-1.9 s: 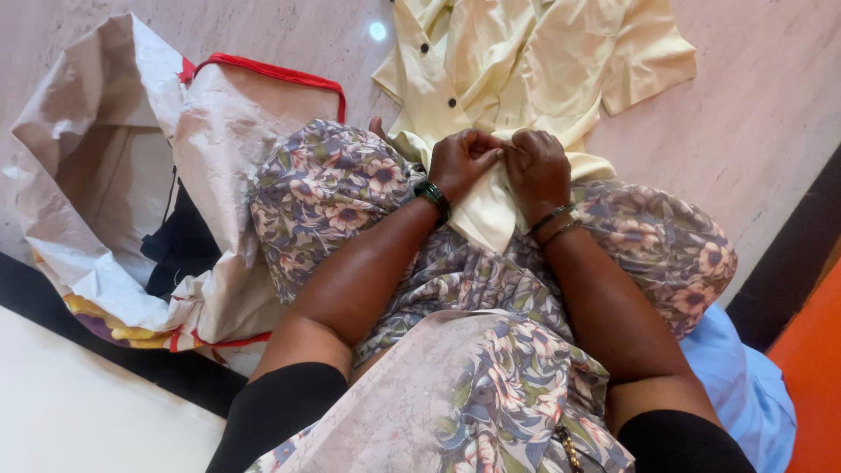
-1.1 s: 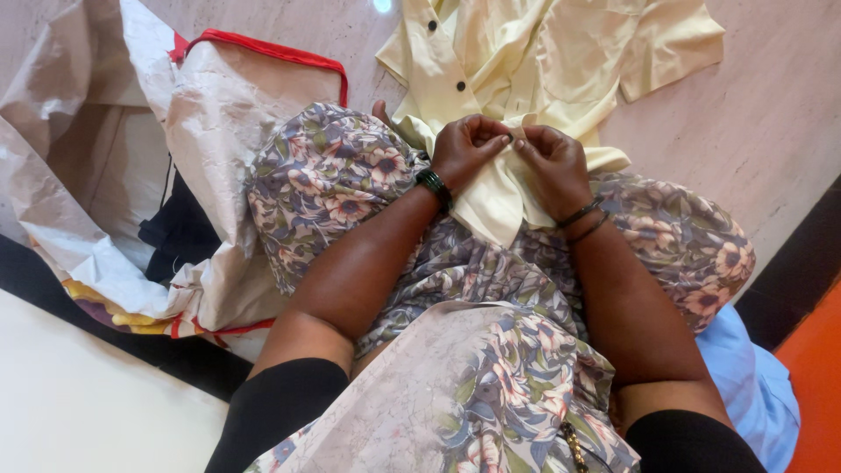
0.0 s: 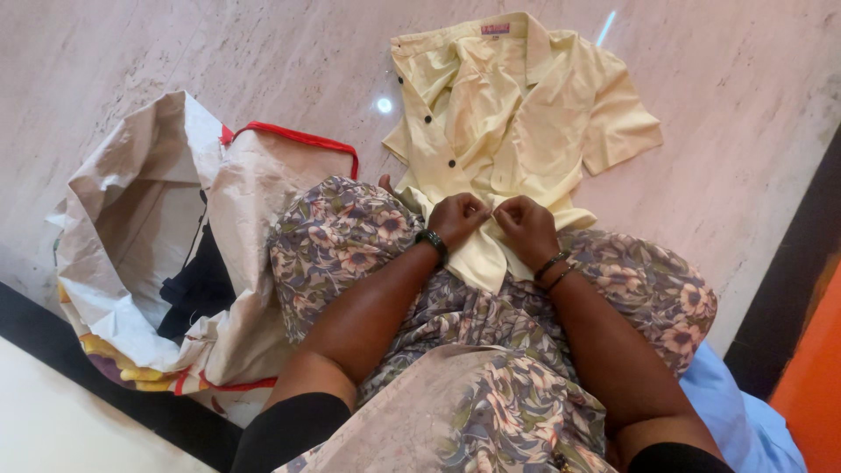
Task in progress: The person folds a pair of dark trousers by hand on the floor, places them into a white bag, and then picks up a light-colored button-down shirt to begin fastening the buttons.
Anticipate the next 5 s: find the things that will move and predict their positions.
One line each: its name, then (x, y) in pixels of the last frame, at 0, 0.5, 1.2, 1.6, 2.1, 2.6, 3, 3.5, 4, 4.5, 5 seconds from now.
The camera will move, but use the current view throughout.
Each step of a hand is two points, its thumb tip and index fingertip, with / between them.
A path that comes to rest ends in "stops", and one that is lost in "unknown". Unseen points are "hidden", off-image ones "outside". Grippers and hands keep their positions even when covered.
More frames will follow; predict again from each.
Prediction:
left hand: (487, 215)/(479, 214) (488, 210)/(483, 214) (486, 207)/(488, 207) (485, 207)/(487, 210) (484, 194)/(476, 196) (485, 197)/(468, 175) (482, 194)/(476, 175) (476, 188)/(462, 162) (489, 197)/(484, 169) (487, 202)/(485, 189) (486, 201)/(484, 189)
right hand: (496, 214)/(501, 212) (486, 216)/(495, 208) (498, 207)/(494, 206) (486, 215)/(493, 210) (483, 242)/(484, 221) (493, 250)/(491, 225) (477, 202)/(497, 195) (506, 198)/(514, 189) (496, 199)/(494, 186) (503, 193)/(503, 190) (503, 195)/(506, 186)

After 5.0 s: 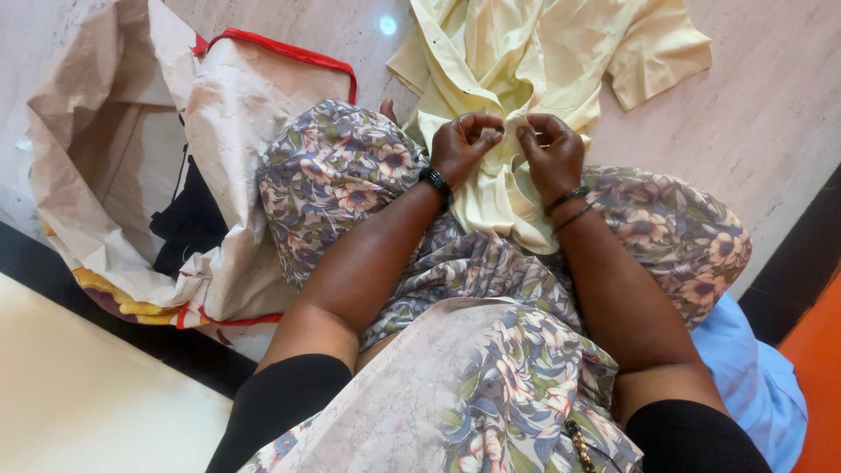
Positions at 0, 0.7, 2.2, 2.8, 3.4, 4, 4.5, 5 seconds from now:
left hand: (499, 138)/(497, 124) (497, 137)/(495, 125) (491, 139)/(487, 132) (496, 141)/(493, 131) (502, 173)/(511, 159) (488, 124)/(479, 122) (494, 137)/(491, 110) (490, 149)/(490, 107)
right hand: (518, 131)/(523, 121) (507, 138)/(507, 128) (495, 148)/(505, 144) (511, 139)/(505, 145) (512, 133)/(541, 115) (497, 142)/(522, 104) (502, 135)/(523, 113) (503, 145)/(534, 110)

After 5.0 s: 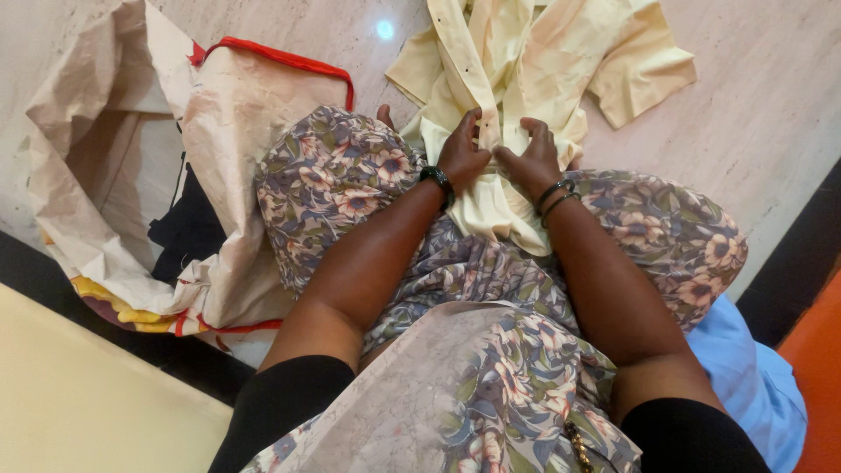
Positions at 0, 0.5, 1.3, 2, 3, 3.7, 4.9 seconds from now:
pale yellow button-down shirt: (528, 81) (528, 82) (525, 82) (526, 81) (523, 81) (527, 78) (534, 101)
left hand: (486, 155)/(485, 113) (492, 149)/(487, 122) (497, 141)/(492, 123) (493, 128)/(485, 125) (490, 130)/(490, 123) (502, 127)/(501, 125) (509, 137)/(503, 129)
right hand: (500, 151)/(529, 116) (504, 134)/(494, 124) (508, 131)/(505, 131) (526, 116)/(532, 115) (499, 135)/(503, 124) (511, 136)/(515, 131) (512, 141)/(514, 142)

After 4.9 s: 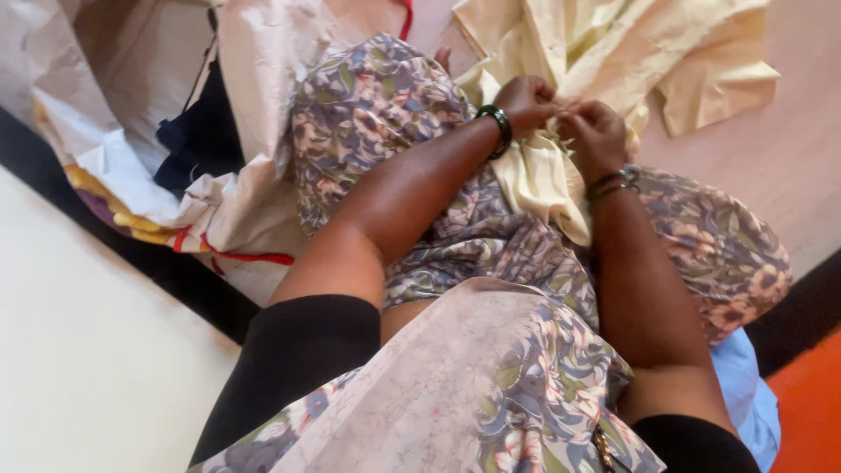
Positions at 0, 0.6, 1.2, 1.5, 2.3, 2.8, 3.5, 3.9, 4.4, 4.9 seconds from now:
pale yellow button-down shirt: (598, 72) (581, 73) (580, 76) (587, 76) (583, 77) (577, 70) (589, 63) stops
left hand: (557, 108)/(552, 98) (546, 106)/(546, 95) (542, 117)/(542, 105) (548, 116)/(546, 102) (558, 129)/(560, 121) (560, 70)/(541, 72) (524, 110)/(537, 89) (538, 104)/(550, 89) (545, 93)/(546, 65) (547, 76)/(541, 75)
right hand: (565, 112)/(567, 113) (558, 112)/(557, 113) (551, 120)/(565, 116) (556, 118)/(563, 126) (573, 96)/(608, 76) (583, 89)/(590, 67) (565, 110)/(570, 93) (564, 105)/(568, 100) (558, 102)/(560, 94) (534, 123)/(563, 111)

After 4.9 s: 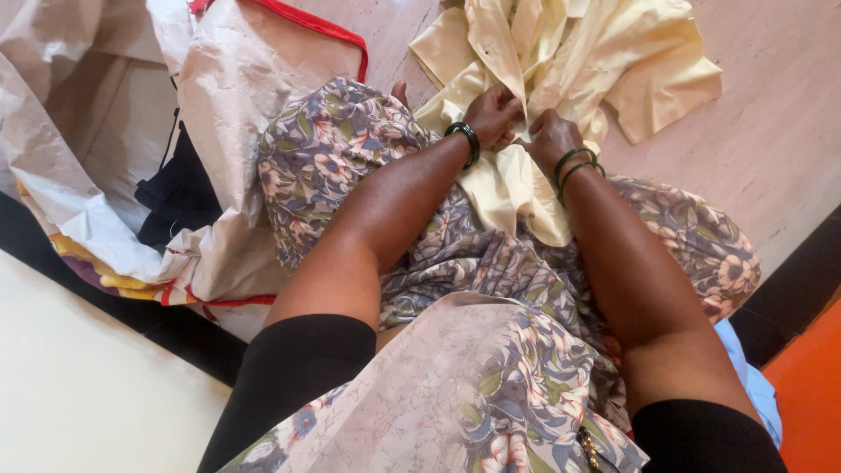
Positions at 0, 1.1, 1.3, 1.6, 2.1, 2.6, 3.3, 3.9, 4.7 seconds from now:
left hand: (519, 101)/(513, 100) (528, 126)/(529, 88) (521, 120)/(522, 84) (523, 111)/(521, 74) (526, 101)/(530, 93) (518, 100)/(505, 88) (524, 100)/(522, 84) (525, 106)/(525, 71) (527, 90)/(527, 72)
right hand: (511, 144)/(538, 131) (554, 88)/(552, 92) (568, 88)/(561, 90) (580, 81)/(581, 83) (533, 110)/(541, 96) (563, 90)/(570, 85) (553, 99)/(555, 89) (548, 120)/(561, 57) (533, 101)/(536, 92)

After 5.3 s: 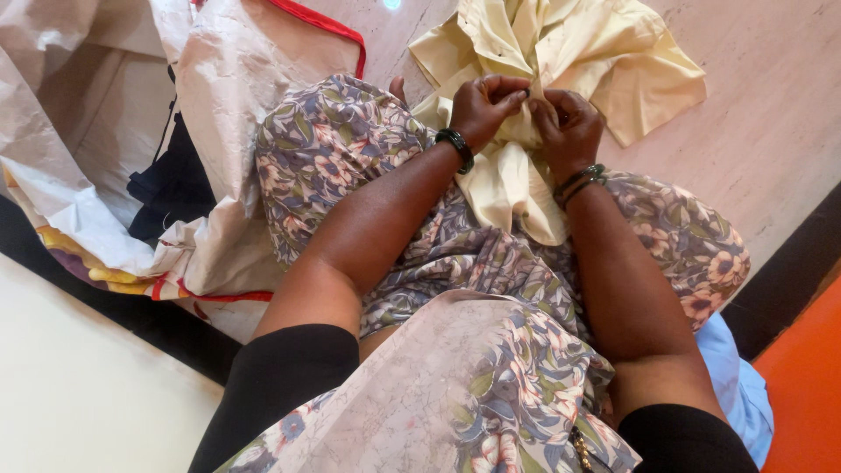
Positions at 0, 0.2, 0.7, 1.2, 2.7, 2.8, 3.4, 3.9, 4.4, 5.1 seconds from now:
pale yellow button-down shirt: (547, 74) (547, 74) (545, 76) (540, 77) (533, 80) (531, 83) (528, 84) (543, 102) (532, 100) (531, 101)
left hand: (522, 95)/(525, 83) (519, 94)/(521, 83) (517, 107)/(518, 98) (520, 107)/(516, 103) (505, 112)/(501, 117) (500, 98)/(491, 102) (503, 99)/(493, 86) (502, 80)/(502, 63) (516, 98)/(525, 88) (522, 102)/(526, 89)
right hand: (533, 104)/(539, 98) (530, 107)/(533, 100) (527, 112)/(528, 109) (517, 118)/(529, 113) (527, 126)/(551, 99) (532, 122)/(550, 97) (518, 117)/(522, 109) (614, 74)/(608, 78) (543, 99)/(543, 97) (534, 103)/(543, 99)

